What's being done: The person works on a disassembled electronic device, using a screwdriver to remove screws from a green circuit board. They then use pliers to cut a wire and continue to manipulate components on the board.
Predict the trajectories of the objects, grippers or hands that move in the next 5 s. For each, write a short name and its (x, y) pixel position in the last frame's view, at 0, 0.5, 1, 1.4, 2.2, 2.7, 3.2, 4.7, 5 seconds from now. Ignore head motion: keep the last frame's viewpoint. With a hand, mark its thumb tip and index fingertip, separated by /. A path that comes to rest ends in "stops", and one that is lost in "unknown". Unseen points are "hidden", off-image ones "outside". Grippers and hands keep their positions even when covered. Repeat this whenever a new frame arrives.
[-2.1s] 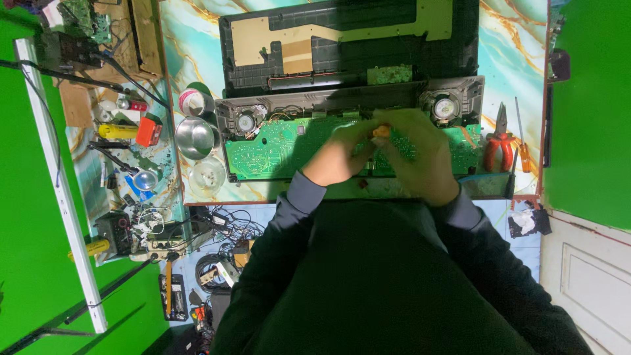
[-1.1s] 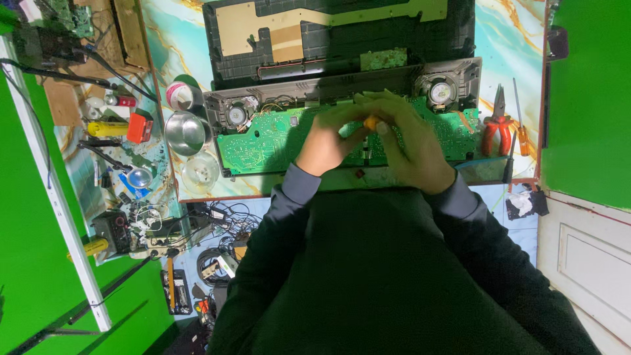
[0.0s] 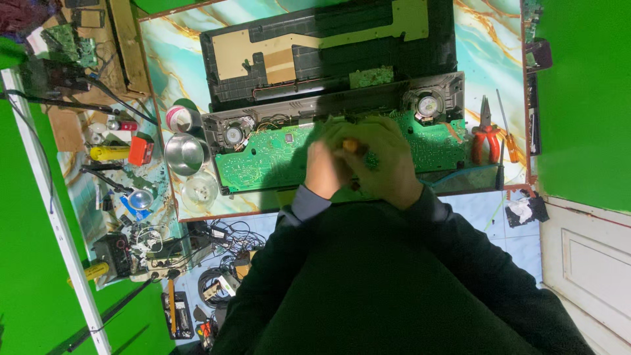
orange and black screwdriver: (350, 146) (359, 129) (377, 132) (430, 99) (441, 106) (441, 111) (403, 84) (155, 296) (140, 326)
left hand: (358, 160)/(354, 130) (358, 144)/(362, 118) (389, 139)/(387, 123) (340, 137)/(338, 129) (343, 143)/(350, 132) (349, 141)/(347, 130) (353, 142)/(355, 140) (180, 254)/(218, 226) (148, 283)/(184, 249)
right hand: (346, 152)/(346, 131) (359, 140)/(350, 101) (362, 147)/(360, 130) (368, 128)/(369, 127) (374, 130)/(376, 130) (373, 130)/(375, 129) (360, 142)/(360, 138) (208, 291)/(203, 279) (184, 300)/(178, 285)

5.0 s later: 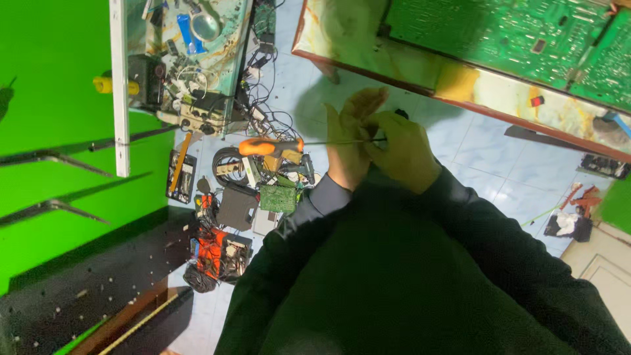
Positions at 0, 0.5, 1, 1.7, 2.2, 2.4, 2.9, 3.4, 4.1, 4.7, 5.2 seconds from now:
orange and black screwdriver: (299, 146) (269, 101) (336, 4) (357, 16) (426, 72) (473, 119) (556, 216) (609, 215) outside outside (617, 150)
left hand: (324, 104)/(372, 88) (276, 93)/(310, 94) (322, 20)/(320, 27) (319, 12)/(327, 12) (369, 43)/(377, 41) (405, 77)/(411, 75) (468, 142)/(472, 140) (520, 113)/(532, 99) (493, 87)/(497, 77) (532, 101)/(527, 101) (520, 109)/(519, 99)
right hand: (363, 142)/(365, 121) (354, 86)/(358, 77) (358, 37)/(357, 24) (340, 20)/(343, 17) (385, 57)/(382, 53) (435, 97)/(432, 90) (505, 176)/(507, 170) (541, 140)/(544, 135) (580, 109)/(585, 106) (611, 121)/(612, 113) (554, 115)/(555, 109)

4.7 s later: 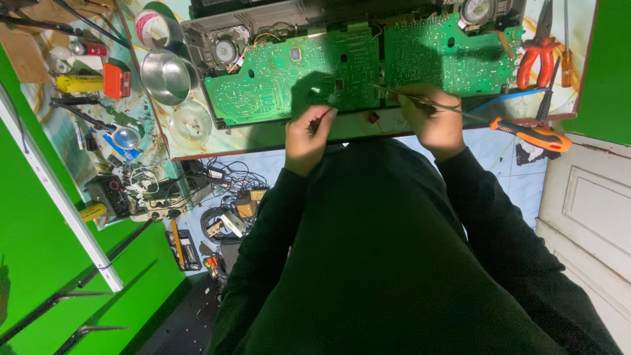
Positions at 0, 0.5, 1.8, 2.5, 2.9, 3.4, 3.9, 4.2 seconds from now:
orange and black screwdriver: (493, 123) (434, 114) (372, 136) (364, 139) (355, 145) (354, 149) (360, 122) (362, 123)
left hand: (332, 113)/(331, 113) (345, 110)/(341, 101) (342, 117)/(341, 103) (352, 136)/(367, 120) (347, 153)/(349, 146) (349, 144)/(350, 133) (347, 131)/(350, 119) (351, 131)/(359, 112)
right hand: (402, 100)/(400, 92) (368, 107)/(368, 100) (363, 121)/(356, 108) (386, 138)/(370, 120) (354, 162)/(353, 127) (351, 157)/(339, 147) (356, 131)/(346, 119) (359, 131)/(340, 124)

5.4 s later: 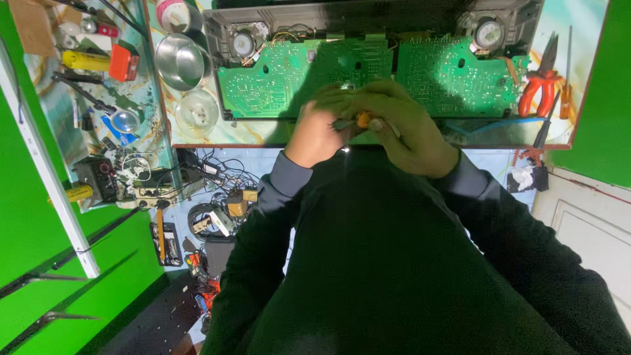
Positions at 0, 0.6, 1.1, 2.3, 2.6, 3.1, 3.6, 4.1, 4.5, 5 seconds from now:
orange and black screwdriver: (363, 119) (363, 124) (366, 128) (371, 128) (364, 120) (367, 109) (361, 120) (364, 120) (370, 118) (371, 105)
left hand: (363, 131)/(365, 106) (358, 130)/(361, 100) (361, 134)/(363, 108) (359, 130)/(367, 108) (366, 131)/(370, 108) (361, 120)/(365, 102) (366, 129)/(365, 104) (363, 129)/(364, 103) (363, 127)/(368, 96) (371, 120)/(372, 97)
right hand: (372, 126)/(361, 106) (357, 134)/(356, 112) (360, 140)/(358, 116) (363, 139)/(361, 121) (372, 125)/(358, 107) (373, 117)/(357, 91) (366, 135)/(354, 108) (367, 131)/(364, 97) (365, 122)/(364, 99) (366, 114)/(363, 90)

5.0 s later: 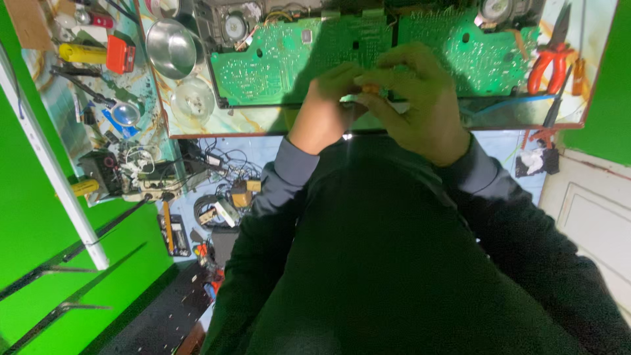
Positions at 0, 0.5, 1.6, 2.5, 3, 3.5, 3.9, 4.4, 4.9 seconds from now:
orange and black screwdriver: (370, 90) (365, 100) (367, 92) (324, 80) (334, 96) (338, 95) (312, 78) (336, 76) (327, 81)
left hand: (371, 107)/(371, 82) (365, 111)/(368, 86) (361, 106)/(361, 90) (329, 83)/(334, 77) (336, 104)/(337, 93) (339, 105)/(341, 96) (319, 86)/(326, 93) (291, 71)/(344, 79) (289, 83)/(346, 69)
right hand: (364, 99)/(360, 73) (358, 107)/(359, 78) (361, 108)/(363, 75) (367, 106)/(368, 95) (355, 106)/(357, 96) (358, 100)/(359, 90) (363, 90)/(361, 92) (350, 111)/(349, 100) (341, 127)/(338, 117)

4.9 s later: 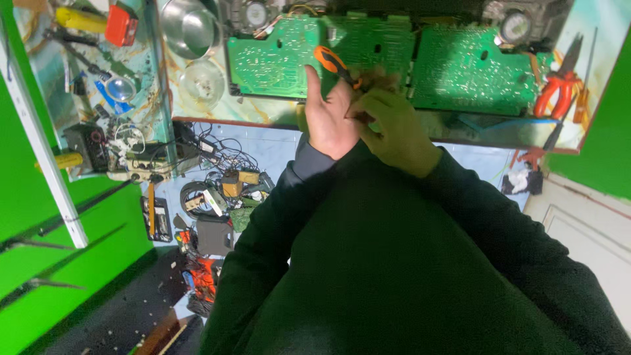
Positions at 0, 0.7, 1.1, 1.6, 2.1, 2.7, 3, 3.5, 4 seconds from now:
orange and black screwdriver: (345, 75) (170, 168) (125, 162) (111, 106) (125, 78) (109, 63) (138, 107) (292, 204) (352, 216)
left hand: (306, 72)/(365, 65) (184, 156)/(193, 160) (137, 153)/(154, 157) (118, 101)/(132, 95) (124, 86)/(140, 83) (86, 72)/(96, 65) (105, 94)/(118, 92) (227, 155)/(232, 150) (280, 146)/(286, 142)
right hand: (354, 123)/(353, 113) (237, 143)/(235, 133) (179, 142)/(177, 136) (146, 100)/(147, 89) (158, 86)/(160, 78) (96, 65)/(106, 65) (112, 101)/(116, 98) (246, 165)/(249, 164) (288, 162)/(293, 156)

